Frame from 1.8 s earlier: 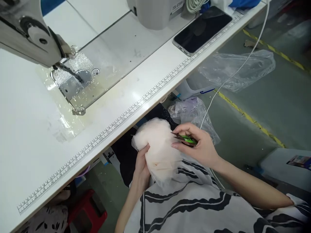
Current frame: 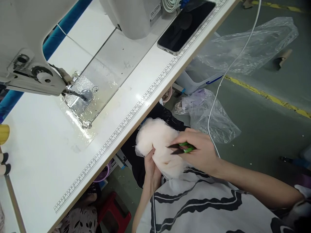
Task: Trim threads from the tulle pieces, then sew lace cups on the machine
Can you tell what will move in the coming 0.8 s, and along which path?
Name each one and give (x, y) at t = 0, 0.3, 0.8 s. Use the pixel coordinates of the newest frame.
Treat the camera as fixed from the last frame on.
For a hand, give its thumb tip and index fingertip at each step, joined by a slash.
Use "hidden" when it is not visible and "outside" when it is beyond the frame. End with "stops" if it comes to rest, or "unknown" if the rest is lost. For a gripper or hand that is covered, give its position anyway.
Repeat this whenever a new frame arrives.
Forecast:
green thread snips: (181, 148) (179, 168) (172, 175)
right hand: (172, 142)/(172, 146) (177, 153)/(172, 160) (172, 160)/(171, 168)

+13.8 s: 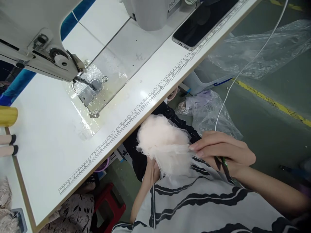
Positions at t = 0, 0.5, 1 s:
pale pink tulle bundle: (164, 144) (217, 113) (239, 109)
green thread snips: (221, 163) outside outside
right hand: (200, 148)/(196, 155) outside outside

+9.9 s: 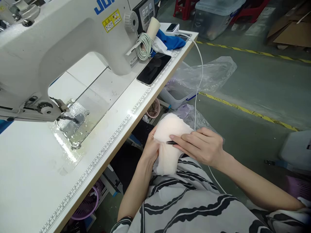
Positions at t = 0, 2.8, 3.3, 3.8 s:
pale pink tulle bundle: (171, 141) (163, 136) (158, 133) (164, 142)
green thread snips: (177, 143) (120, 95) stops
left hand: (170, 133)/(167, 121) (158, 121)/(160, 120) (146, 123)/(161, 122) (163, 132)/(165, 130)
right hand: (175, 143)/(172, 137) (170, 130)/(165, 125) (162, 134)/(158, 135) (166, 136)/(162, 119)

